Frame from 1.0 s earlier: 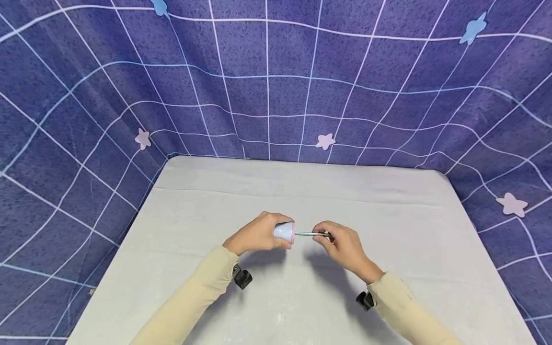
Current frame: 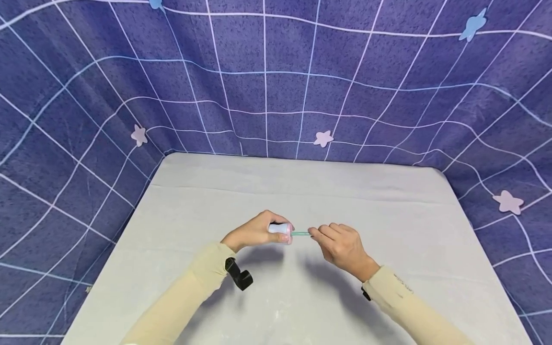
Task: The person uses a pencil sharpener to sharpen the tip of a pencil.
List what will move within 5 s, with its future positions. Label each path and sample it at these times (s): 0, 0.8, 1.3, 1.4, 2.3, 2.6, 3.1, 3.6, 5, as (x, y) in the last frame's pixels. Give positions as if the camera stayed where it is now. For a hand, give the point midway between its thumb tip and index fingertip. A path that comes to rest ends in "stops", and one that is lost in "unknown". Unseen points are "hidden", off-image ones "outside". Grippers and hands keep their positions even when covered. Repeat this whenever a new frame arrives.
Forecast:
light blue and pink pencil sharpener: (281, 230) (289, 243) (284, 227) (285, 226) (287, 238) (292, 246) (287, 231) stops
green striped pencil: (306, 233) (308, 241) (307, 226) (309, 226) (310, 238) (310, 243) (310, 230) (309, 233) (314, 230)
left hand: (286, 238) (290, 240) (287, 226) (288, 226) (290, 238) (292, 241) (289, 229) (290, 233) (293, 229)
right hand: (305, 231) (306, 245) (307, 227) (308, 224) (306, 240) (308, 246) (307, 232) (308, 232) (313, 229)

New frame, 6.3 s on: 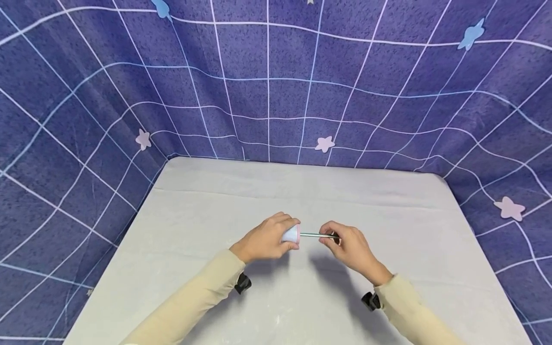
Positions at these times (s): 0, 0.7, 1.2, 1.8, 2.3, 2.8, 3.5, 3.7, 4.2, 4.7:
light blue and pink pencil sharpener: (292, 235) (290, 233) (294, 241) (288, 228) (289, 234) (298, 245) (286, 224) (286, 226) (287, 240) (291, 249)
green striped pencil: (316, 235) (313, 235) (313, 241) (314, 230) (312, 237) (314, 242) (310, 228) (310, 231) (309, 242) (309, 248)
left hand: (294, 235) (295, 238) (294, 240) (293, 231) (294, 238) (298, 242) (292, 231) (293, 234) (292, 245) (294, 247)
right hand: (314, 238) (310, 236) (310, 245) (314, 227) (308, 236) (310, 247) (314, 224) (313, 226) (304, 244) (306, 251)

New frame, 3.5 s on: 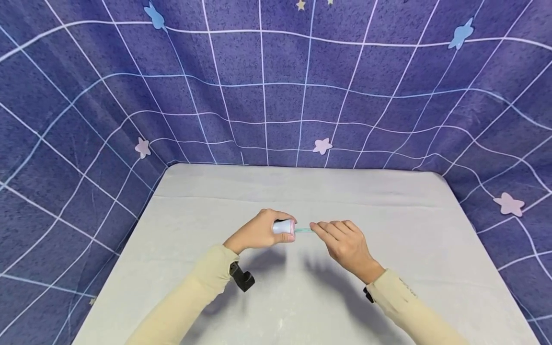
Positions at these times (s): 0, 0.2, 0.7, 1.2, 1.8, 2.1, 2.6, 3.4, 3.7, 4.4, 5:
light blue and pink pencil sharpener: (285, 227) (284, 229) (286, 242) (290, 252) (288, 244) (284, 236) (285, 239) (290, 250) (287, 239) (283, 225) (285, 233)
green striped pencil: (308, 230) (308, 233) (307, 244) (308, 250) (310, 243) (309, 239) (308, 244) (309, 249) (310, 240) (308, 229) (307, 237)
left hand: (291, 233) (292, 236) (291, 247) (294, 249) (290, 242) (290, 242) (292, 248) (293, 249) (291, 239) (289, 234) (291, 240)
right hand: (312, 226) (311, 228) (303, 246) (305, 253) (305, 246) (308, 236) (306, 243) (306, 252) (304, 245) (306, 227) (305, 237)

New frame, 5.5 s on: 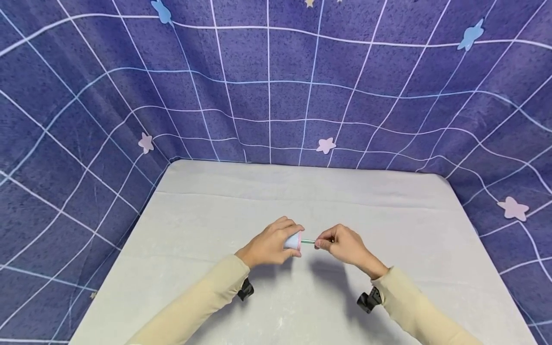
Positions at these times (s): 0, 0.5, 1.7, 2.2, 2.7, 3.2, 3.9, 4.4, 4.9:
light blue and pink pencil sharpener: (293, 241) (286, 235) (297, 240) (300, 236) (285, 224) (292, 243) (289, 228) (288, 230) (292, 240)
green striped pencil: (313, 241) (310, 236) (315, 239) (318, 235) (312, 230) (315, 242) (314, 230) (312, 234) (311, 239)
left hand: (297, 242) (290, 236) (297, 238) (299, 235) (292, 226) (297, 241) (295, 228) (294, 232) (297, 239)
right hand: (310, 245) (307, 240) (313, 244) (315, 238) (311, 227) (308, 246) (313, 232) (309, 233) (307, 241)

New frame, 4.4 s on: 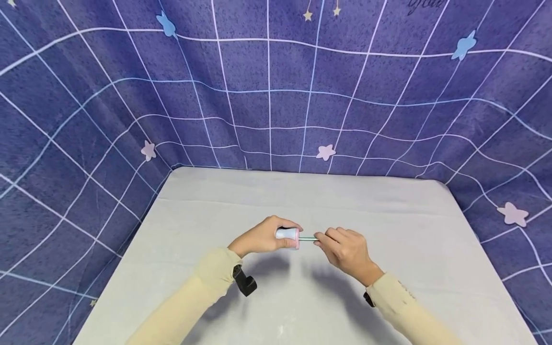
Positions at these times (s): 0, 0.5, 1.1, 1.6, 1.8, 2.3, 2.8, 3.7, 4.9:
light blue and pink pencil sharpener: (288, 235) (293, 245) (299, 245) (288, 229) (286, 228) (294, 248) (298, 253) (289, 235) (290, 236)
right hand: (309, 238) (307, 247) (310, 245) (310, 228) (310, 228) (308, 248) (308, 255) (308, 238) (311, 237)

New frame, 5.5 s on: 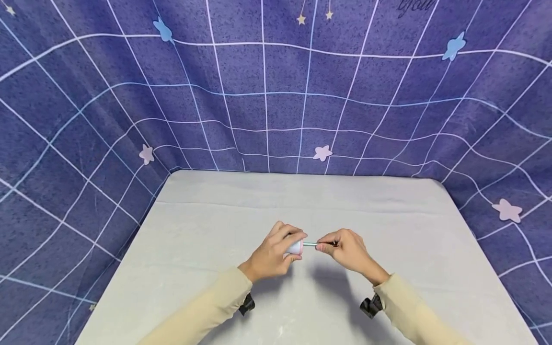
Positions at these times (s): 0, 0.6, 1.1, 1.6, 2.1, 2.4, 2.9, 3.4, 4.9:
light blue and pink pencil sharpener: (295, 247) (295, 254) (287, 237) (289, 244) (298, 267) (300, 262) (288, 239) stops
green striped pencil: (315, 244) (313, 251) (313, 238) (312, 246) (311, 262) (313, 257) (312, 238) (312, 242) (314, 244)
left hand: (299, 246) (297, 252) (294, 238) (296, 247) (300, 262) (302, 257) (294, 239) stops
right hand: (309, 247) (308, 255) (312, 238) (306, 247) (308, 269) (312, 263) (310, 239) stops

